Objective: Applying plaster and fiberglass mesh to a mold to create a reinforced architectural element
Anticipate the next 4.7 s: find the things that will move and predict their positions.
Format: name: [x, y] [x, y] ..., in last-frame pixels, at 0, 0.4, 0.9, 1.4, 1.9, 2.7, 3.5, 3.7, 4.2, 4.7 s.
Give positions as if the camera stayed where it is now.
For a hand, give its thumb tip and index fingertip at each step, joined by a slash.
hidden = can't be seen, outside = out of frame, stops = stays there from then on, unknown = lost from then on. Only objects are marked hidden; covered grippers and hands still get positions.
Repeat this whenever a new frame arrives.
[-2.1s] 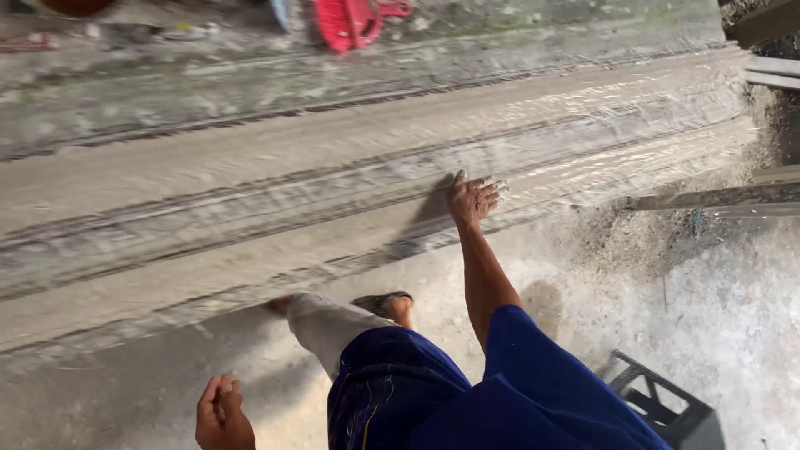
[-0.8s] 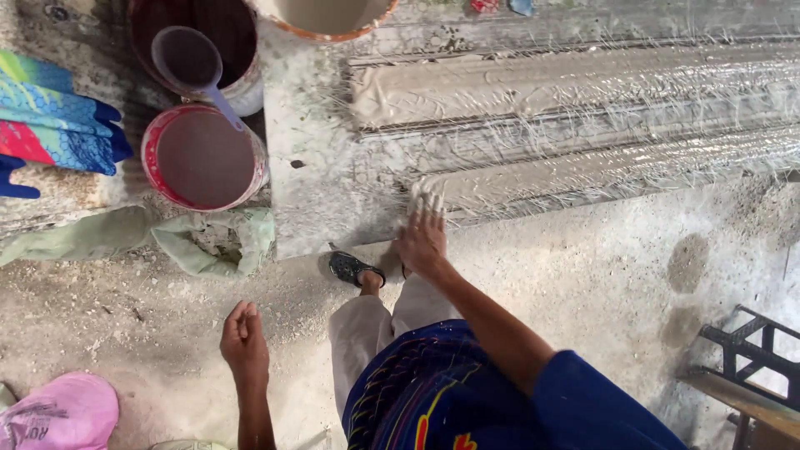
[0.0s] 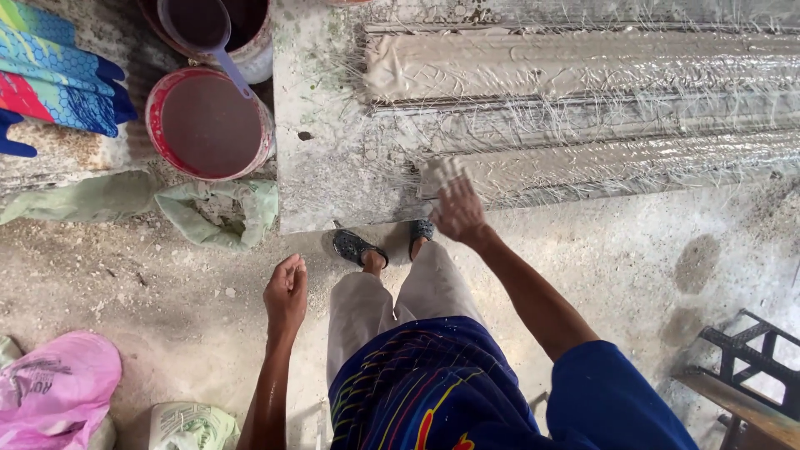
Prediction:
plaster-covered putty knife: outside outside outside outside outside outside [466, 115] [450, 104] [435, 112] [575, 153]
left hand: [303, 268]/[298, 256] [332, 267]/[323, 255] [406, 250]/[389, 244] [396, 184]/[384, 176] [385, 210]/[372, 207] [414, 142]/[397, 135] [365, 126]/[361, 127] [367, 113]/[359, 112] [357, 106]/[357, 99] [428, 119]/[430, 107]
right hand: [433, 204]/[437, 178] [468, 197]/[475, 198] [448, 178]/[461, 185] [537, 112]/[544, 110] outside outside [443, 121]/[444, 119] [428, 101]/[428, 106] [413, 93]/[424, 111] [558, 136]/[560, 163]

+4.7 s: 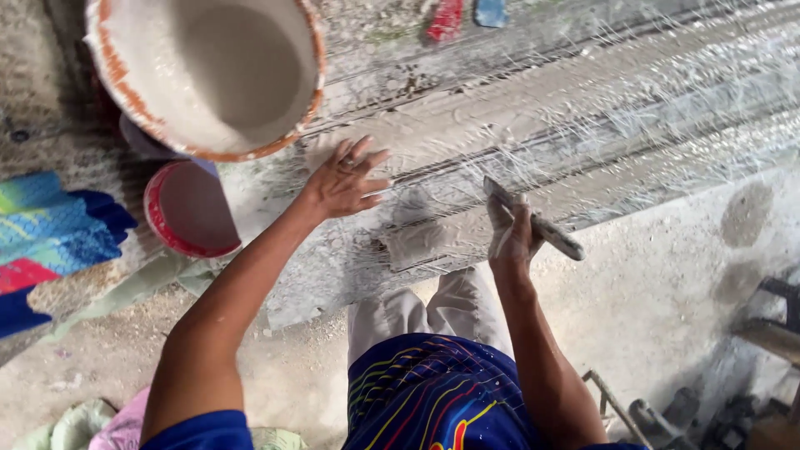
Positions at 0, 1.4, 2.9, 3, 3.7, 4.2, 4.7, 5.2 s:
plaster-covered putty knife: [532, 219] [638, 130] outside outside outside outside outside outside
left hand: [383, 196]/[384, 181] [505, 143]/[529, 118] outside outside outside outside outside outside
right hand: [517, 193]/[528, 214] [621, 109]/[625, 121] outside outside outside outside outside outside

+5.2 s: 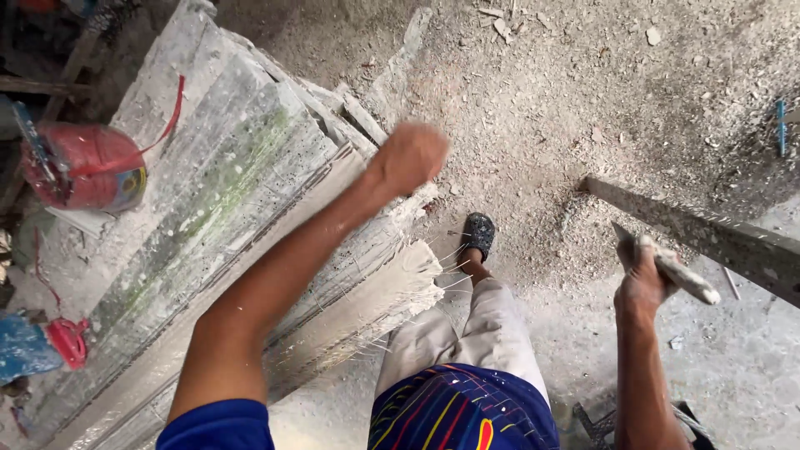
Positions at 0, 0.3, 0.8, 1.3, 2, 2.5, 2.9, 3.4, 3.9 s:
plaster-covered putty knife: [664, 262] [636, 255] [558, 211] [448, 151] [323, 118] [262, 165] [309, 135] [261, 187] [170, 283]
left hand: [434, 140]/[425, 159] [381, 204]/[369, 194] [366, 181]/[352, 158] [339, 165]/[327, 147] [360, 199]/[338, 187] [302, 238]/[288, 232] [324, 199]/[310, 179] [254, 294]/[242, 290] [221, 441]/[215, 439]
right hand: [642, 239]/[668, 249] [614, 231]/[634, 245] [527, 194]/[545, 204] [418, 147]/[424, 156] [337, 146]/[349, 130] [279, 186]/[279, 177] [325, 161]/[338, 144] [273, 212]/[282, 198] [182, 293]/[185, 285]

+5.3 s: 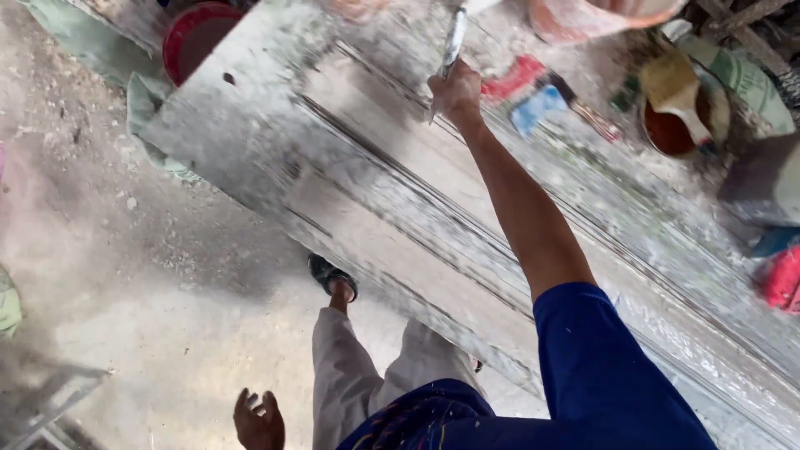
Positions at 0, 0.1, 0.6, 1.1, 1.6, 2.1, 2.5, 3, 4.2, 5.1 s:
plaster-covered putty knife: [449, 63] [434, 43] [429, 37] [503, 207] [463, 278] [332, 252] [325, 246] [383, 313] outside outside
left hand: [265, 392]/[242, 390] [227, 368]/[206, 365] [303, 158]/[294, 139] [382, 81]/[375, 81] [245, 123]/[228, 100] [286, 212]/[292, 188] [288, 200]/[301, 181] [328, 228]/[355, 218] [624, 434]/[660, 438] outside
right hand: [440, 78]/[447, 74] [421, 58]/[431, 59] [409, 17]/[418, 39] [486, 182]/[494, 205] [448, 262]/[449, 282] [325, 230]/[334, 233] [321, 225]/[328, 233] [386, 277]/[379, 287] outside outside

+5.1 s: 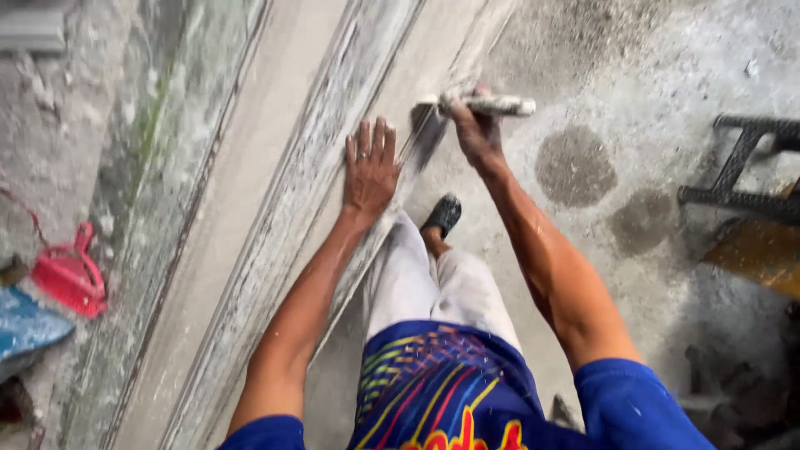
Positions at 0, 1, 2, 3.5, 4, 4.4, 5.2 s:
plaster-covered putty knife: [476, 105] outside outside outside outside outside outside
left hand: [402, 161]/[393, 129] outside outside outside outside outside outside
right hand: [446, 94]/[456, 104] outside outside outside outside outside outside

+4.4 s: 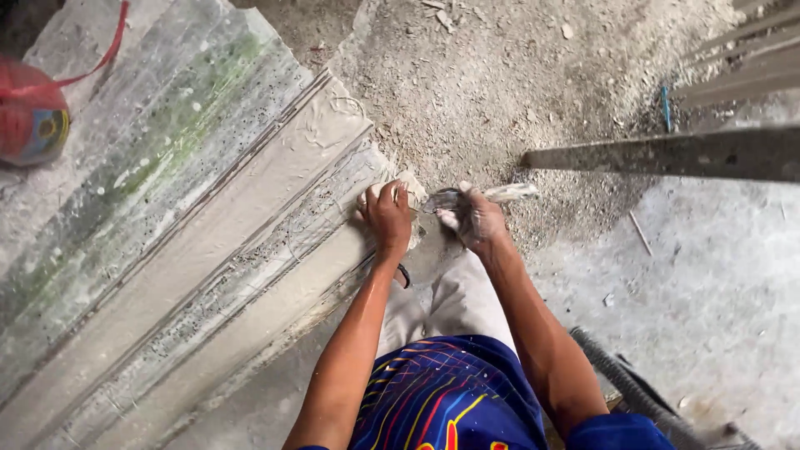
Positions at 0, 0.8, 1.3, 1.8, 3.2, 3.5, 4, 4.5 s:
plaster-covered putty knife: [480, 196] [478, 166] [468, 163] [491, 149] [487, 142] [455, 144] [482, 112] [493, 106]
left hand: [402, 188]/[399, 181] [423, 195]/[412, 182] [391, 187]/[370, 173] [416, 188]/[397, 178] [407, 187]/[376, 176] [401, 197]/[369, 192] [422, 171]/[385, 151] [429, 178]/[407, 166]
right hand: [464, 183]/[456, 190] [463, 160]/[460, 174] [453, 164]/[453, 176] [473, 143]/[474, 158] [468, 134]/[468, 147] [435, 148]/[440, 159] [457, 116]/[463, 129] [474, 104]/[475, 119]

